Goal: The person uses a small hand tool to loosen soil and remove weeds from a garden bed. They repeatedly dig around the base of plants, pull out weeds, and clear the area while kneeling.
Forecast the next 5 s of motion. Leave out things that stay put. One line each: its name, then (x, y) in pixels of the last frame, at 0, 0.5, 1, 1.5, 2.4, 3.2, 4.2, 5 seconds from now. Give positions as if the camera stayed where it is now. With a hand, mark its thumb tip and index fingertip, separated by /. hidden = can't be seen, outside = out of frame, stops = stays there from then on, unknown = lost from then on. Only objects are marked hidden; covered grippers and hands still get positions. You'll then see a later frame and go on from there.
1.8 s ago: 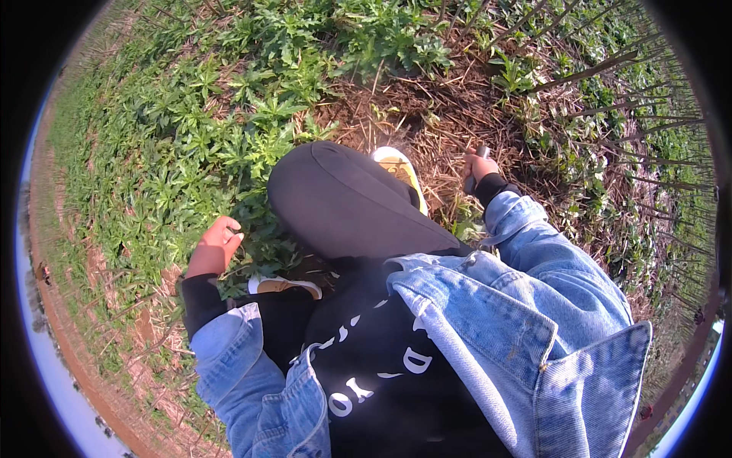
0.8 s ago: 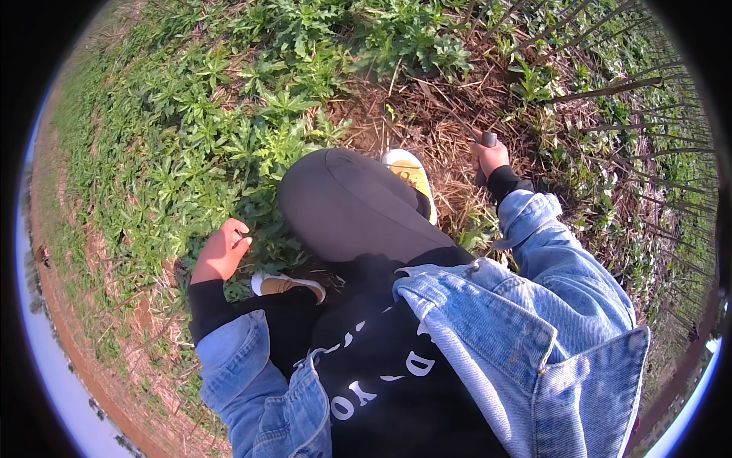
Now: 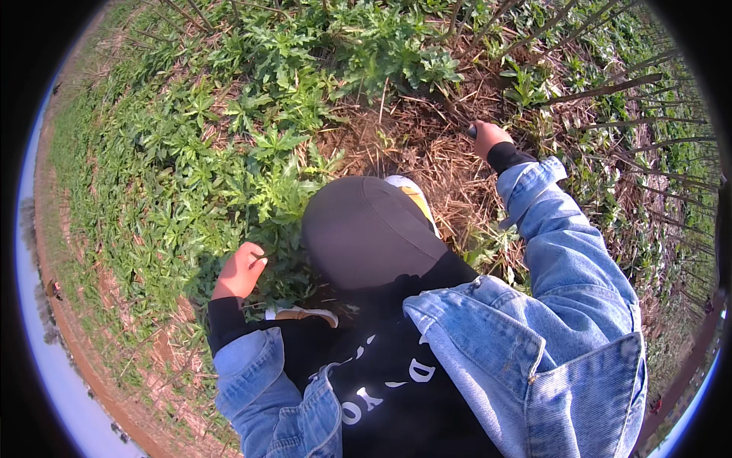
small metal hand weeding hoe: (460, 124) (534, 192) (476, 141) (476, 147) (490, 157) (493, 110) (453, 140) (445, 101)
left hand: (263, 263)/(257, 255) (249, 300)/(242, 293) (264, 301)/(256, 293) (258, 304)/(252, 301) (303, 208)/(298, 199) (310, 222)/(304, 209) (310, 219)/(303, 209) (314, 230)/(310, 220)
right hand: (477, 139)/(472, 130) (542, 206)/(543, 201) (496, 157)/(496, 147) (470, 163)/(475, 159) (470, 166)/(474, 165) (482, 104)/(486, 107) (450, 156)/(452, 150) (438, 115)/(442, 117)

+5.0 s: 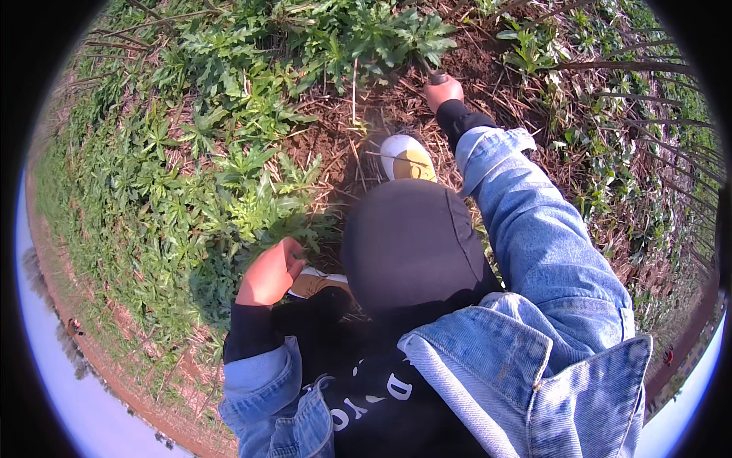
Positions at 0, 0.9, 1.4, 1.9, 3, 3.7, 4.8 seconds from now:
small metal hand weeding hoe: (432, 72) (471, 122) (388, 116) (446, 99) (440, 93) (438, 12) (422, 53)
left hand: (301, 267)/(295, 255) (296, 256)/(289, 240) (294, 257)/(285, 243) (296, 250)/(288, 237) (282, 229)/(276, 218) stops
right hand: (426, 90)/(431, 92) (478, 146)/(473, 130) (405, 136)/(400, 125) (456, 125)/(458, 107) (443, 113)/(447, 99) (436, 31)/(440, 19) (424, 72)/(428, 70)

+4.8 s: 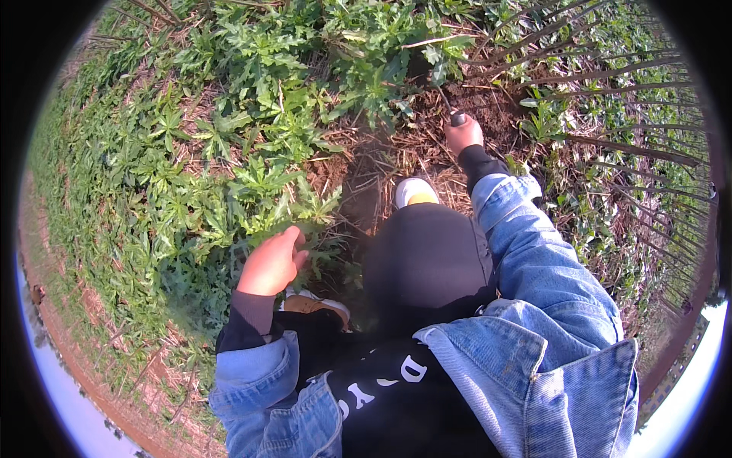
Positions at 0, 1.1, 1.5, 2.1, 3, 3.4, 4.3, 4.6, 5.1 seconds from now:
small metal hand weeding hoe: (450, 105) (482, 124) (498, 134) (446, 54) (494, 99) (517, 124) (491, 138) (433, 101) (423, 126)
pale green weed rosette: (441, 55) (493, 150) (500, 170) (506, 165) stops
left hand: (304, 256)/(298, 243) (302, 279)/(293, 267) (309, 301)/(300, 286) (303, 288)/(294, 273) (308, 295)/(299, 282) (308, 284)/(297, 272) (299, 262)/(290, 248) (298, 255)/(290, 244) (297, 236)/(294, 224)
right hand: (449, 124)/(451, 122) (520, 155)/(521, 148) (518, 147)/(516, 141) (459, 69)/(454, 60) (555, 222)/(558, 218) (529, 148)/(534, 142) (513, 146)/(514, 141) (455, 123)/(448, 107) (434, 153)/(431, 133)

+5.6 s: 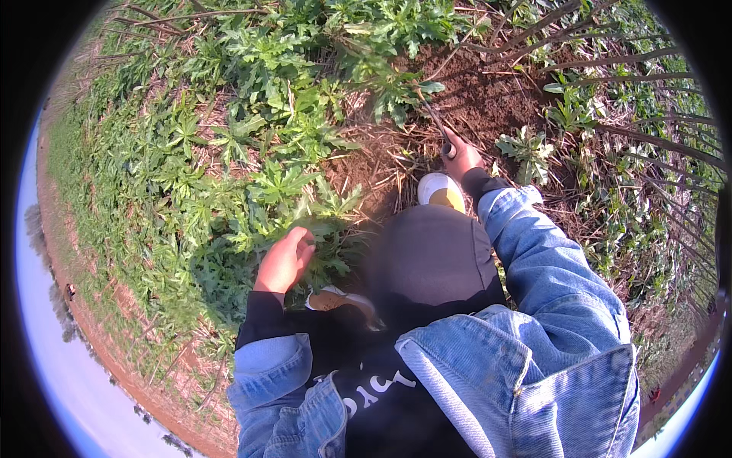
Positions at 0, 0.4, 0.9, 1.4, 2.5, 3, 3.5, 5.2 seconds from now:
small metal hand weeding hoe: (438, 124) (448, 123) (436, 117) (483, 118) hidden (451, 78) (466, 43) (433, 92)
green weed with long jagged leaves: (397, 97) (401, 93) (397, 97) (424, 93) (555, 199) stops
left hand: (311, 249)/(307, 238) (333, 240)/(329, 228) (316, 254)/(310, 245) (316, 260)/(309, 250) (318, 268)/(310, 255) (317, 267)/(310, 255) (314, 263)/(308, 252) (308, 235)/(306, 234)
right hand: (442, 151)/(443, 129) (457, 147)/(457, 127) (440, 138)/(440, 119) (495, 151)/(494, 127) (582, 201)/(583, 196) (469, 90)/(472, 81) (468, 53)/(464, 43) (435, 113)/(438, 96)

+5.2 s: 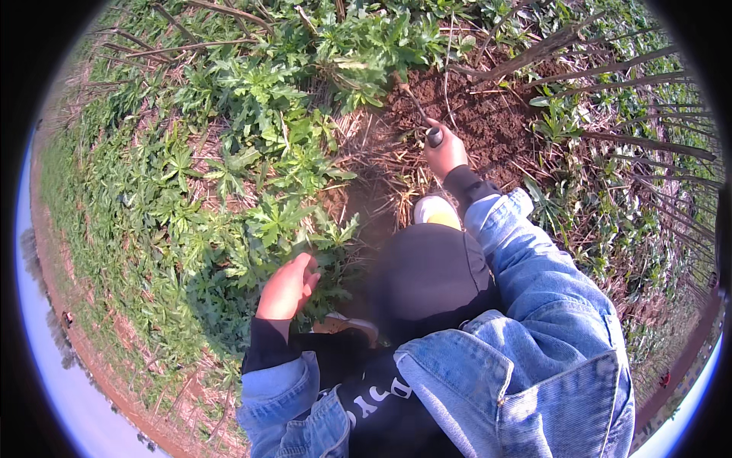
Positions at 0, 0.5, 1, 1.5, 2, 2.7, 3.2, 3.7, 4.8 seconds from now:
small metal hand weeding hoe: (423, 117) (426, 120) (422, 105) (400, 68) (400, 67) (404, 83) (431, 118) (404, 39) (431, 82)
left hand: (311, 268)/(309, 266) (316, 282)/(313, 274) (307, 268)/(309, 269) (308, 280)/(302, 272) (310, 285)/(304, 278) (308, 279)/(303, 271) (306, 278)/(301, 269) (306, 281)/(298, 271) (314, 292)/(304, 283)
right hand: (427, 138)/(428, 120) (432, 146)/(432, 127) (426, 131)/(428, 113) (395, 86)/(396, 69) (404, 72)/(404, 68) (404, 101)/(404, 85) (442, 147)/(439, 128) (414, 51)/(421, 46) (445, 96)/(446, 88)

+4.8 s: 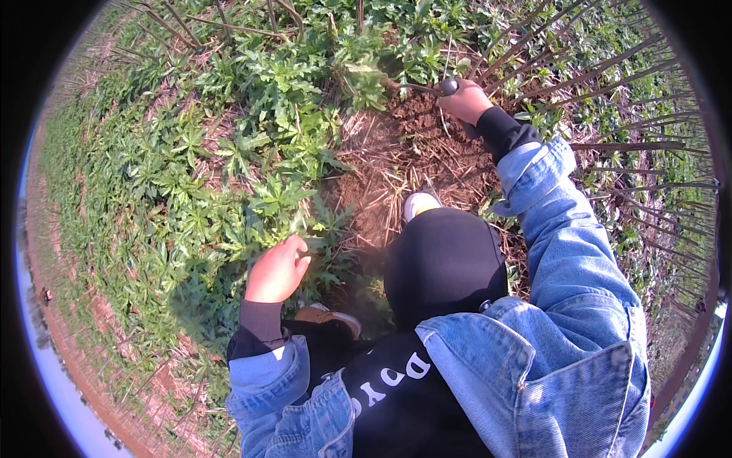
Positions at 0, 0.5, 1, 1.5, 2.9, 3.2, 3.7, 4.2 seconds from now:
small metal hand weeding hoe: (429, 88) (466, 83) (437, 89) (420, 90) (476, 142) (510, 162) (446, 96) (427, 88)
small dark green weed clump: (421, 60) (425, 42) (419, 60) (415, 59) (470, 143) (515, 210) hidden hidden
left hand: (307, 261)/(299, 251) (305, 257)/(298, 247) (305, 256)/(298, 245) (302, 248)/(297, 237) (304, 255)/(297, 244) (307, 254)/(300, 243) (303, 251)/(296, 241) (298, 245)/(295, 233)
right hand: (440, 100)/(441, 95) (462, 90)/(463, 87) (442, 104)/(448, 102) (420, 103)/(424, 98) (486, 153)/(490, 149) (523, 173)/(525, 173) (451, 111)/(455, 106) (428, 99)/(434, 96)

